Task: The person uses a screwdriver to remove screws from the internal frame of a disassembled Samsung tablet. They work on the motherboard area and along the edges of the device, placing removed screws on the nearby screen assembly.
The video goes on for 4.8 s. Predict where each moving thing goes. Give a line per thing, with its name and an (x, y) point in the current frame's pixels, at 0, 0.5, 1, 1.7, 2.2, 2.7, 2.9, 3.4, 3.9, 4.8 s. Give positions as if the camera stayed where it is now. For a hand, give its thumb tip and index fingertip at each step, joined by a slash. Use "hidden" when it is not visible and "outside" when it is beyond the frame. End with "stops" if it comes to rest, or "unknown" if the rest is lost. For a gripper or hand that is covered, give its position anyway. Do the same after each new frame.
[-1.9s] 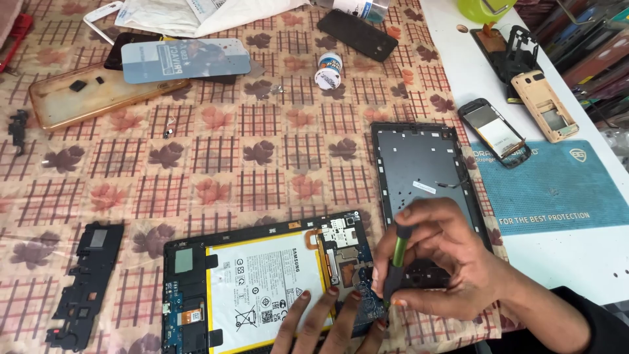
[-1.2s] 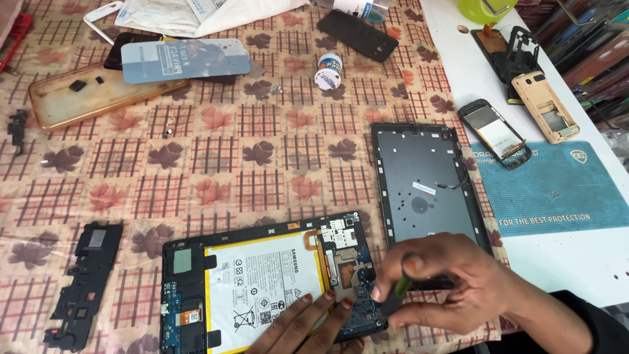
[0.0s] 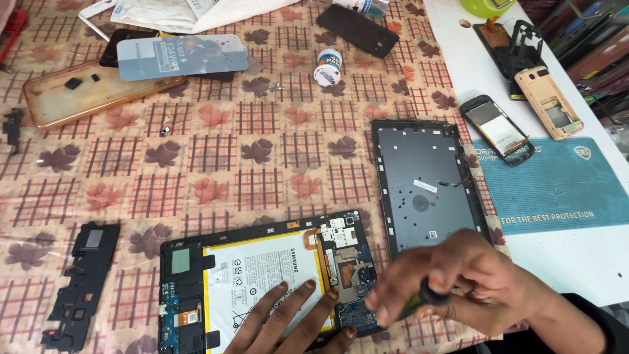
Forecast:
green and black screwdriver: (417, 300) (424, 297) (416, 299) (448, 208) (438, 182) (425, 191) (426, 191) (373, 234) (361, 249) (361, 248)
tiny silver screw: hidden hidden hidden hidden hidden (416, 252) (417, 252) (352, 304) hidden hidden
right hand: (425, 321)/(431, 287) (419, 336)/(451, 277) (411, 340)/(446, 278) (452, 206)/(492, 147) (432, 186)/(454, 128) (422, 201)/(436, 142) (424, 202)/(439, 143) (374, 249)/(389, 180) (360, 263)/(375, 197) (359, 263)/(377, 195)

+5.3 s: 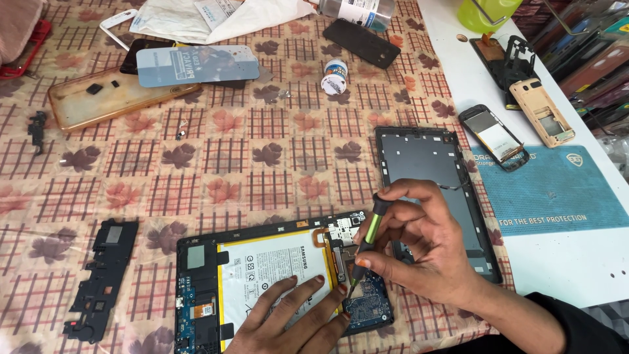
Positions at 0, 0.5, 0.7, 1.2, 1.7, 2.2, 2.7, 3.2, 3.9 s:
right hand: (367, 257)/(384, 196) (366, 257)/(382, 195) (368, 258)/(384, 195) (366, 258)/(381, 195) (365, 255)/(376, 193) (366, 245)/(366, 189) (373, 241)/(376, 185) (377, 241)/(382, 185) (383, 248)/(395, 193)

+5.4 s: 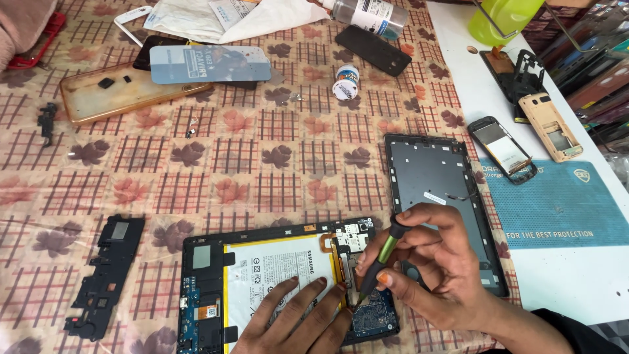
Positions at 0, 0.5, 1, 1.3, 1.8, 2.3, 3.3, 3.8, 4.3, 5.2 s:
green and black screwdriver: (381, 261) (379, 254) (381, 251) (377, 251) (376, 244) (379, 244) (384, 247) (389, 245) (390, 246) (391, 261)
left hand: (341, 327)/(341, 316) (342, 331)/(343, 316) (342, 328)/(344, 311) (342, 331)/(344, 314) (349, 333)/(346, 315) (359, 349)/(342, 310) (358, 351)/(342, 307) (358, 352)/(340, 309) (359, 352)/(340, 309) (357, 347)/(341, 313)
right hand: (386, 276)/(401, 220) (382, 266)/(397, 211) (385, 263)/(398, 207) (386, 260)/(391, 203) (385, 251)/(392, 196) (388, 251)/(397, 198) (391, 252)/(401, 200) (396, 250)/(407, 196) (398, 250)/(413, 198) (399, 266)/(420, 221)

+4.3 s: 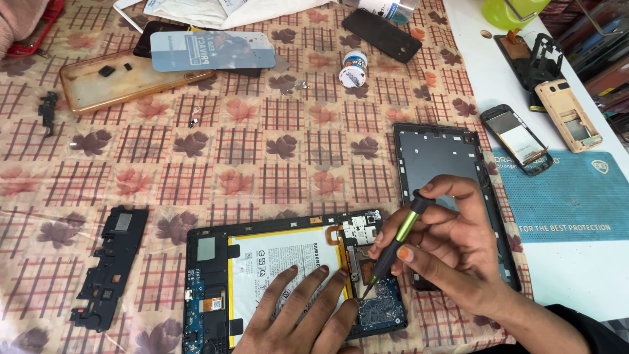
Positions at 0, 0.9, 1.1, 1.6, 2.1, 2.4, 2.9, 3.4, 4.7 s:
green and black screwdriver: (398, 242) (399, 258) (401, 259) (404, 258) (400, 247) (397, 246) (390, 242) stops
right hand: (407, 247)/(422, 192) (407, 263)/(431, 217) (411, 267)/(435, 218) (413, 266)/(440, 213) (402, 258)/(429, 199) (400, 255)/(425, 197) (397, 249)/(412, 196) (397, 248)/(411, 195) (397, 246)/(408, 192)

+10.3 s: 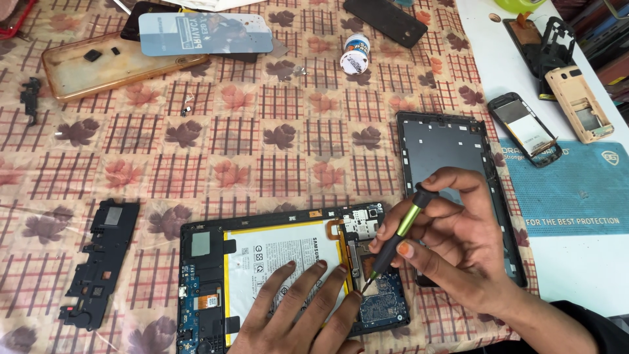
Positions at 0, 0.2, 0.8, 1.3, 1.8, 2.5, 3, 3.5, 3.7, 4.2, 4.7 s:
green and black screwdriver: (399, 236) (399, 237) (399, 239) (399, 239) (404, 246) (404, 270) (411, 262) (413, 269) (410, 269) (405, 271) (405, 272)
left hand: (365, 346)/(350, 298) (364, 344)/(345, 299) (364, 347)/(349, 301) (365, 347)/(350, 303) (365, 346)/(349, 304) (365, 345)/(345, 300) (363, 346)/(344, 303) (362, 330)/(342, 320) (357, 326)/(342, 320) stops
right hand: (407, 242)/(426, 184) (405, 243)/(423, 184) (407, 244)/(425, 185) (408, 244)/(425, 186) (414, 254)/(438, 197) (404, 289)/(450, 228) (412, 277)/(454, 219) (417, 280)/(459, 217) (416, 281)/(456, 220) (410, 286)/(454, 228) (410, 286)/(450, 227)

